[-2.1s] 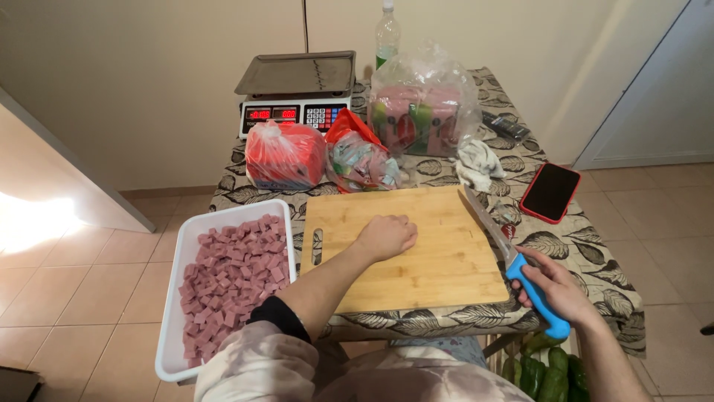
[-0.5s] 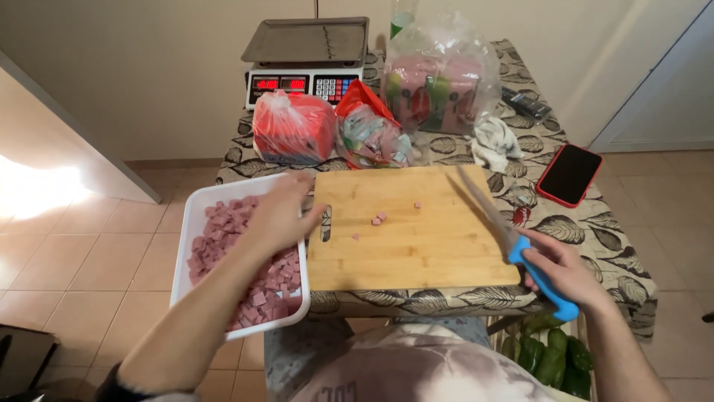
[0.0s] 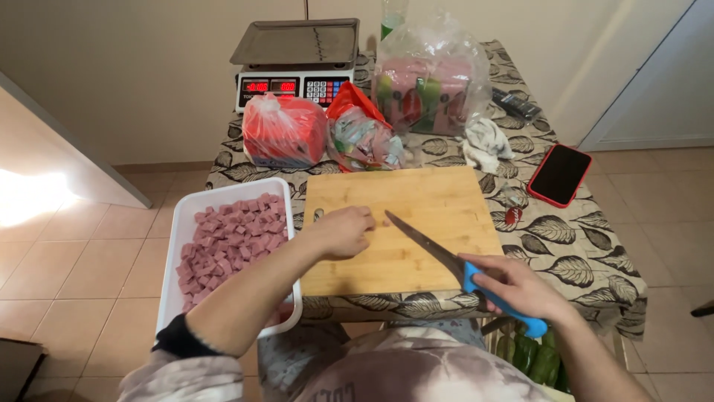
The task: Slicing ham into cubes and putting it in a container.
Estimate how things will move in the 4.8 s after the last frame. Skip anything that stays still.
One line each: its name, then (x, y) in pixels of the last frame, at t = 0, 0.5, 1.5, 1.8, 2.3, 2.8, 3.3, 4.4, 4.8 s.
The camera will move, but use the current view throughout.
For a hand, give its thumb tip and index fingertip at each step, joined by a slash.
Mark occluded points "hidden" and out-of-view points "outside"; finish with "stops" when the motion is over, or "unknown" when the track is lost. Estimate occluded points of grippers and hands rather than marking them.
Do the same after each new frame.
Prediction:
blue-handled knife: (460, 268) (488, 266) (393, 259) (426, 252) (504, 225) (497, 232) stops
left hand: (361, 238)/(371, 229) (363, 236)/(367, 235) (252, 211)/(261, 203) (268, 241)/(269, 220) (268, 305)/(286, 264) (269, 309)/(273, 289) (239, 286)/(247, 264) (236, 292)/(245, 273) (254, 294)/(265, 279)
right hand: (475, 279)/(459, 257) (497, 276)/(489, 255) (414, 270)/(393, 250) (445, 267)/(427, 245) (520, 239)/(509, 216) (513, 243)/(500, 223) stops

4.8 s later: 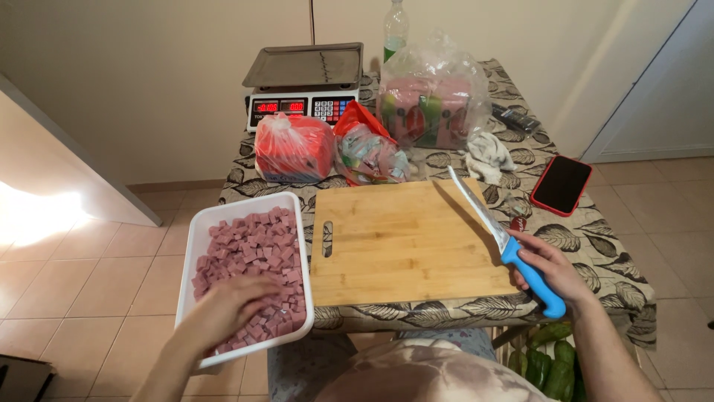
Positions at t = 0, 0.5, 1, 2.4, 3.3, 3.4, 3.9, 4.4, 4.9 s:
left hand: (265, 305)/(276, 289) (248, 311)/(266, 299) (267, 318)/(282, 297) (257, 316)/(273, 286) (220, 350)/(212, 295) (222, 347)/(211, 297) (219, 344)/(218, 309) (258, 301)/(268, 271) (257, 254)/(262, 241)

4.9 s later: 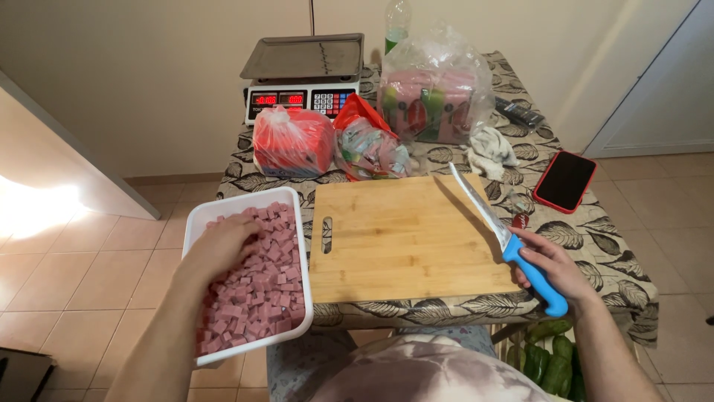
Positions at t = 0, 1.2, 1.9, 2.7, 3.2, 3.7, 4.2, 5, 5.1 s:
left hand: (256, 250)/(260, 236) (264, 325)/(276, 308) (253, 295)/(264, 278) (253, 294)/(255, 285) (271, 299)/(264, 250) (242, 329)/(262, 300) (224, 319)/(241, 290) (248, 227)/(250, 217) (248, 233)/(242, 220)

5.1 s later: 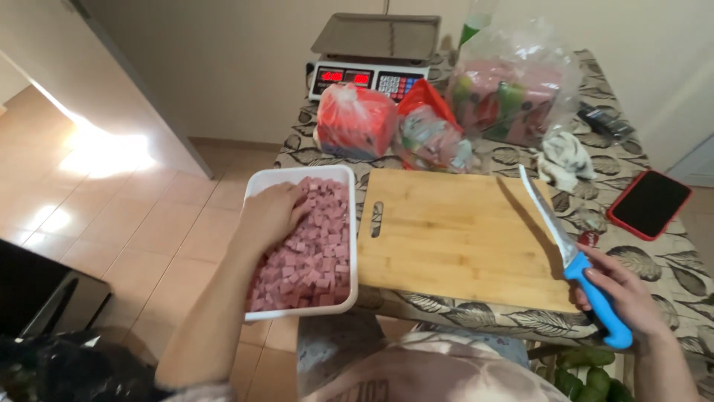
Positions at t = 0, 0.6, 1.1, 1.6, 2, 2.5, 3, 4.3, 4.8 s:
blue-handled knife: (571, 255) (568, 259) (570, 258) (572, 259) (573, 261) (578, 272) (593, 266) (551, 267) (620, 266)
white plastic tray of diced ham: (298, 241) (284, 223) (285, 213) stops
cheese block in red wrapper: (356, 123) (356, 123) (356, 123) (360, 122) (368, 53) (467, 213) (487, 255) (482, 246) (494, 254)
thin clear plastic bag: (351, 114) (351, 114) (351, 114) (359, 116) (369, 40) (466, 197) (489, 246) (490, 238) (501, 244)
left hand: (305, 207)/(300, 194) (285, 261)/(283, 243) (348, 124)/(341, 89) (352, 104)/(353, 100) (369, 5)/outside (485, 148)/(481, 136) (517, 239)/(511, 222) (509, 202)/(513, 196) (539, 221)/(524, 207)
right hand: (589, 272)/(577, 246) (584, 276)/(571, 250) (586, 275)/(573, 250) (585, 272)/(572, 249) (587, 276)/(576, 250) (592, 294)/(584, 263) (601, 297)/(604, 261) (580, 302)/(565, 275) (645, 302)/(638, 276)

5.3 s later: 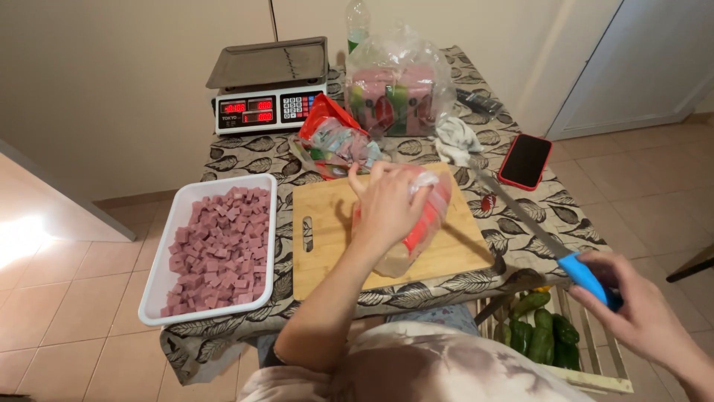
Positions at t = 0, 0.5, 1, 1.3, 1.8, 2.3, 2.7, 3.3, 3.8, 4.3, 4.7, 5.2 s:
blue-handled knife: (561, 255) (511, 255) (469, 199) (524, 199) (533, 232) (497, 226) stops
cheese block in red wrapper: (406, 226) (400, 219) (402, 218) (414, 220) (405, 212) (408, 209) (412, 219) (403, 220) stops
thin clear plastic bag: (413, 217) (410, 208) (417, 208) (426, 209) (419, 198) (415, 198) (415, 214) (399, 231) (392, 230) (390, 224) (386, 225) (397, 242)
left hand: (429, 189)/(423, 182) (435, 199)/(424, 188) (440, 218)/(426, 206) (405, 207)/(403, 199) (449, 221)/(453, 202) (442, 275)/(408, 229) (386, 236)/(382, 221) (338, 256)/(341, 219) (311, 246)/(318, 235) (300, 204)/(309, 183) (367, 202)/(368, 187) (348, 179)/(372, 190)
right hand: (572, 290)/(584, 260) (531, 288)/(536, 266) (493, 229)/(491, 206) (553, 229)/(553, 203) (546, 252)/(551, 233) (445, 241)/(438, 209) (437, 241)/(455, 238) (463, 283)/(471, 276) (425, 291)/(407, 276) (449, 299)/(445, 296) (432, 233)/(426, 197) (452, 188)/(421, 197)

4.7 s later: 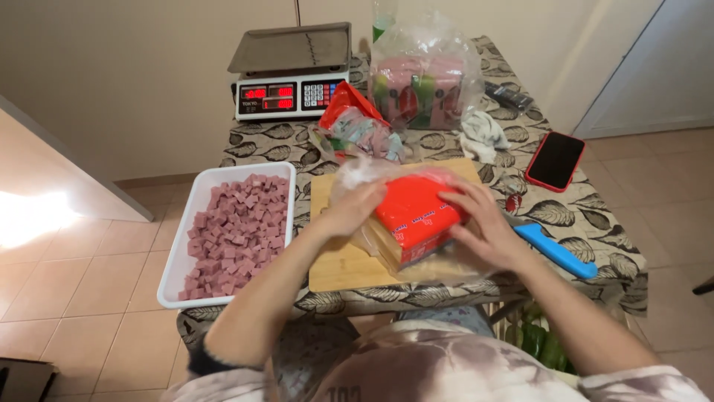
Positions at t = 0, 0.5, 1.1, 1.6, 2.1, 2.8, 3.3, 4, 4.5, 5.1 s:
cheese block in red wrapper: (415, 219) (415, 214) (412, 213) (408, 206) (406, 200) (407, 213) (408, 220) stops
thin clear plastic bag: (402, 219) (411, 236) (397, 228) (400, 227) (405, 225) (415, 243) (384, 231) (164, 98) (264, 83) (278, 108)
left hand: (383, 194)/(384, 179) (364, 170)/(387, 182) (406, 273)/(352, 199) (386, 233)/(371, 212) (384, 233)/(345, 192) (404, 241)/(402, 196) (326, 195)/(335, 179) (247, 100)/(238, 78) (322, 136)/(319, 116) (370, 170)/(354, 156)
right hand: (449, 229)/(445, 191) (470, 183)/(437, 191) (439, 251)/(439, 216) (437, 218)/(455, 202) (435, 209)/(461, 220) (445, 240)/(463, 241) (430, 247)/(426, 227) (421, 276)/(416, 200) (419, 269)/(412, 201) (469, 243)/(464, 192)

